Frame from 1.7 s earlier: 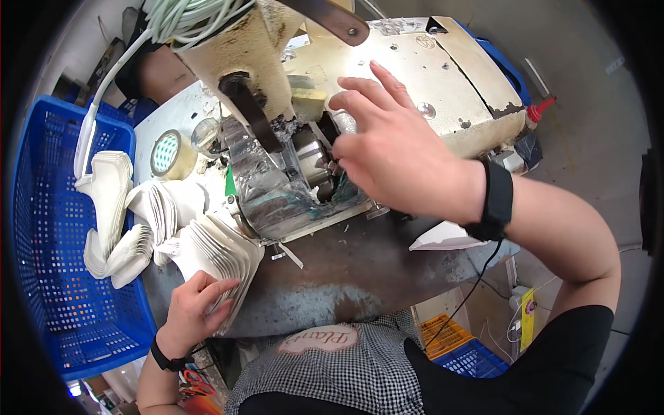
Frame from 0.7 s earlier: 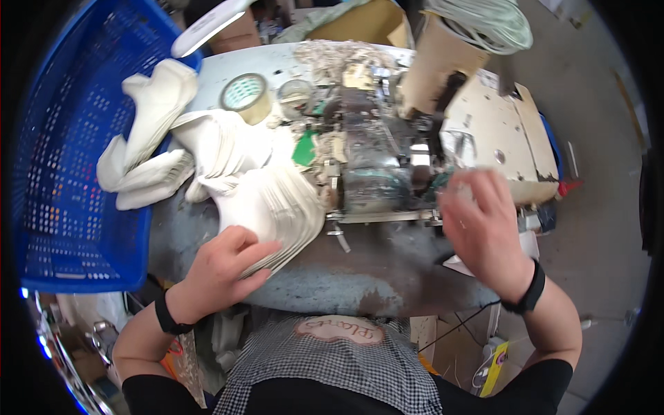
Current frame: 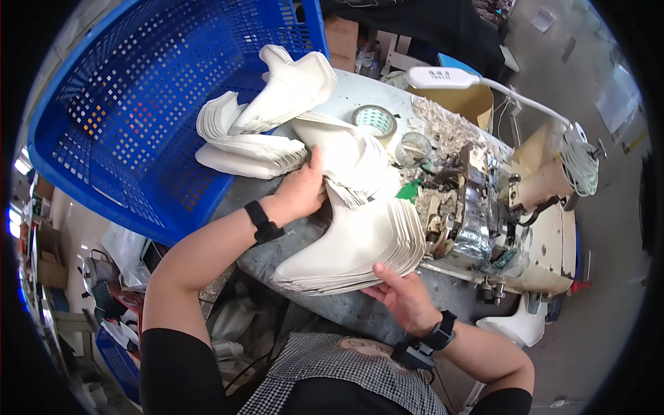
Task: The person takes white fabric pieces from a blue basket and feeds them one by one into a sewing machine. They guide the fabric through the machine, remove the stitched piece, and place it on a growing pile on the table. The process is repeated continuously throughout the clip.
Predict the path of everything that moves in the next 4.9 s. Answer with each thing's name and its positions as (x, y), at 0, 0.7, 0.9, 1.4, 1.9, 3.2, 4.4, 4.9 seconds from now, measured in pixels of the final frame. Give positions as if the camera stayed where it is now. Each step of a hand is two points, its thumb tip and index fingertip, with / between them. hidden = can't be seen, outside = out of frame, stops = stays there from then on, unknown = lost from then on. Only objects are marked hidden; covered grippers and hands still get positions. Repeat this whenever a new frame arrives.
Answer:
large stack of white fabric pieces: (358, 244) (360, 249) (363, 254) (353, 236) (349, 217) (354, 217) (330, 191) (330, 191)
banded bundle of white fabric pieces: (348, 154) (331, 123) (303, 71) (326, 118) stops
white fabric piece: hidden hidden hidden hidden hidden (363, 252) (437, 298) (452, 281)
left hand: (324, 190)/(316, 149) (290, 128)/(295, 102) (274, 88)/(273, 72) (293, 137)/(296, 112) (329, 252)/(329, 211) (310, 260)/(338, 205) (457, 285)/(450, 279) (460, 237)/(444, 248)
right hand: (378, 266)/(370, 254) (373, 277)/(375, 253) (376, 276)/(379, 252) (358, 261)/(359, 243) (357, 249)/(348, 243) (357, 250)/(350, 235) (483, 323)/(504, 287) (484, 277)/(474, 274)

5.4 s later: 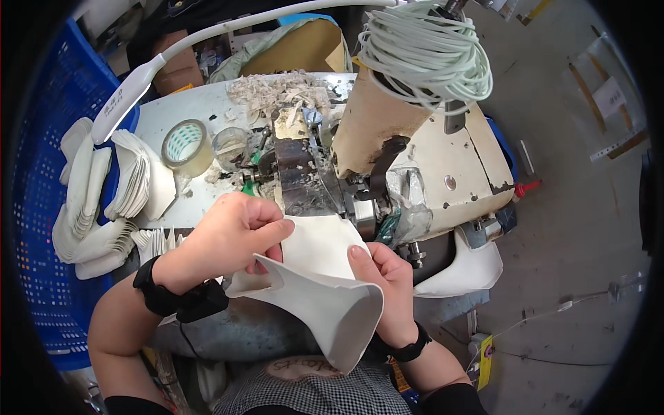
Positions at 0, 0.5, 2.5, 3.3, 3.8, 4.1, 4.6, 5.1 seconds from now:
white fabric piece: (322, 280) (400, 273) (385, 247) (415, 297) (343, 295) (347, 283) (356, 283) (366, 275)
left hand: (290, 226)/(280, 249) (370, 279)/(354, 260) (322, 212)/(310, 207) (376, 250)/(387, 290) (343, 260)/(334, 286) (346, 249)/(340, 265) (346, 240)/(344, 264) (330, 201)/(343, 241)
right hand: (358, 250)/(347, 252) (446, 235)/(438, 232) (407, 260)/(403, 235) (432, 337)/(433, 331) (372, 323)/(371, 301) (372, 313)/(370, 289) (382, 308)/(379, 283) (390, 323)/(384, 299)

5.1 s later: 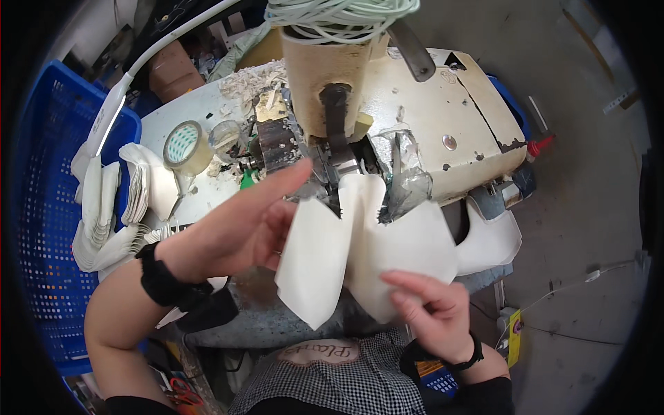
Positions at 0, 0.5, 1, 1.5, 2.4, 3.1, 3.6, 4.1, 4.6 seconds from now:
white fabric piece: (358, 249) (298, 255) (272, 228) (333, 217) (362, 298) (390, 248) (534, 279) (483, 244) (483, 242)
left hand: (306, 173)/(330, 214) (276, 214)/(277, 207) (291, 179)/(285, 166) (300, 181)/(303, 182) (302, 255)/(289, 283) (296, 214)/(288, 217) (451, 289)/(469, 247) (443, 279)/(463, 234) (431, 290)/(457, 257)
right hand: (392, 301)/(384, 275) (317, 385)/(299, 295) (291, 361)/(283, 262) (389, 282)/(376, 266) (418, 351)/(403, 340) (431, 295)/(432, 267) (536, 299)/(537, 284) (471, 255)/(478, 242) (435, 268)/(443, 250)

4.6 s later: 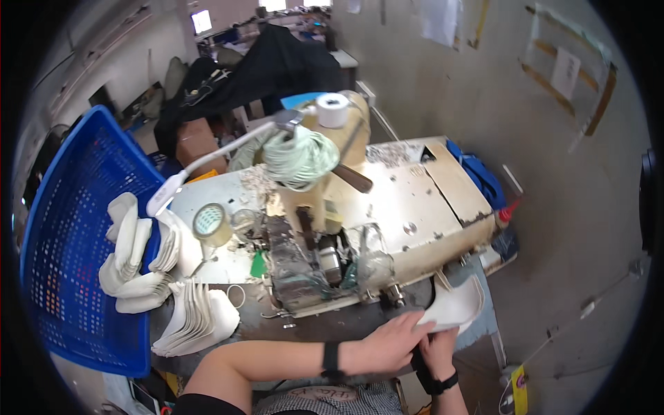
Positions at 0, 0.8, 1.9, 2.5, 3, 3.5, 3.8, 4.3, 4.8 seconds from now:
large stack of white fabric pieces: (195, 316) (201, 315) (194, 297) stops
white fabric piece: (454, 306) (446, 322) stops
white fabric piece: hidden hidden (247, 340) (296, 322) (315, 314) (357, 310) (320, 320) (278, 298) (299, 299)
left hand: (409, 350)/(430, 321) (218, 358)/(219, 346) (187, 314)/(210, 307) (285, 295)/(281, 297) (291, 271)/(287, 281) (326, 310)/(320, 295) (293, 303)/(291, 294) (277, 271)/(279, 259) (298, 258)/(303, 254)
right hand: (420, 334)/(428, 319) (247, 338)/(255, 326) (273, 349)/(266, 326) (323, 322)/(320, 314) (337, 302)/(335, 301) (386, 299)/(390, 289) (340, 354)/(338, 309) (278, 361)/(282, 304) (310, 345)/(309, 303)

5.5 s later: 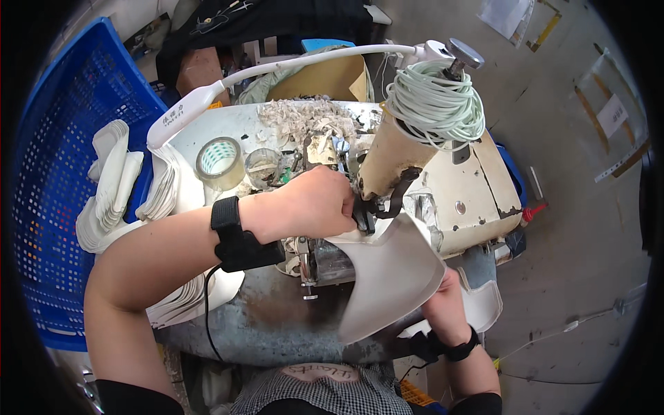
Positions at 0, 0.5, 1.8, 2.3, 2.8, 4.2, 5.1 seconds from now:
white fabric piece: (392, 270) (438, 241) (369, 298) (395, 294) (399, 290) (330, 264) (445, 251)
left hand: (348, 224)/(336, 218) (374, 242)/(329, 265) (352, 258)/(337, 278) (364, 246)/(345, 269) (381, 235)/(365, 271) (325, 223)/(320, 210) (350, 254)/(326, 259)
right hand: (405, 281)/(400, 269) (459, 240)/(455, 226) (387, 329)/(382, 312) (408, 314)/(401, 295) (413, 316)/(407, 300) (303, 388)/(305, 288) (445, 273)/(451, 258)

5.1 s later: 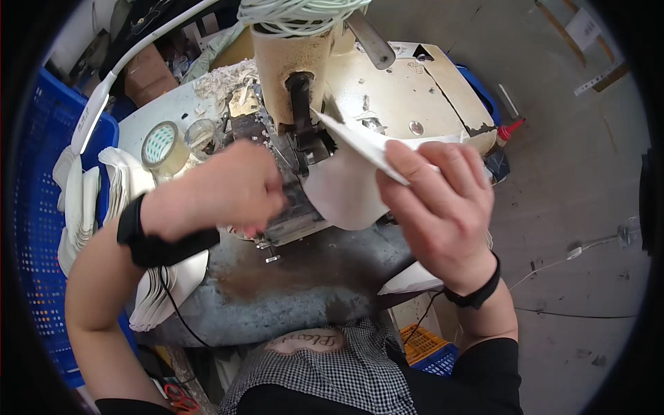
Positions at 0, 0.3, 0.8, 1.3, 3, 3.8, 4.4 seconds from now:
large stack of white fabric pieces: (169, 290) (169, 290) (169, 290) (169, 290) (169, 290) (142, 279) (140, 281)
white fabric piece: (363, 171) (375, 246) (289, 267) (375, 219) (440, 238) stops
white fabric piece: hidden hidden hidden hidden hidden (198, 259) (212, 266)
left hand: (285, 204)/(263, 216) (314, 252)/(317, 262) (252, 212)/(241, 232) (290, 255)/(282, 253) (326, 309)/(341, 281) (184, 315)/(175, 290) (184, 318)/(168, 292)
right hand: (397, 204)/(398, 183) (451, 304)/(431, 300) (337, 310)/(324, 283) (428, 251)/(429, 225) (434, 291)/(436, 273) (201, 272)/(203, 268) (256, 290)/(247, 269)

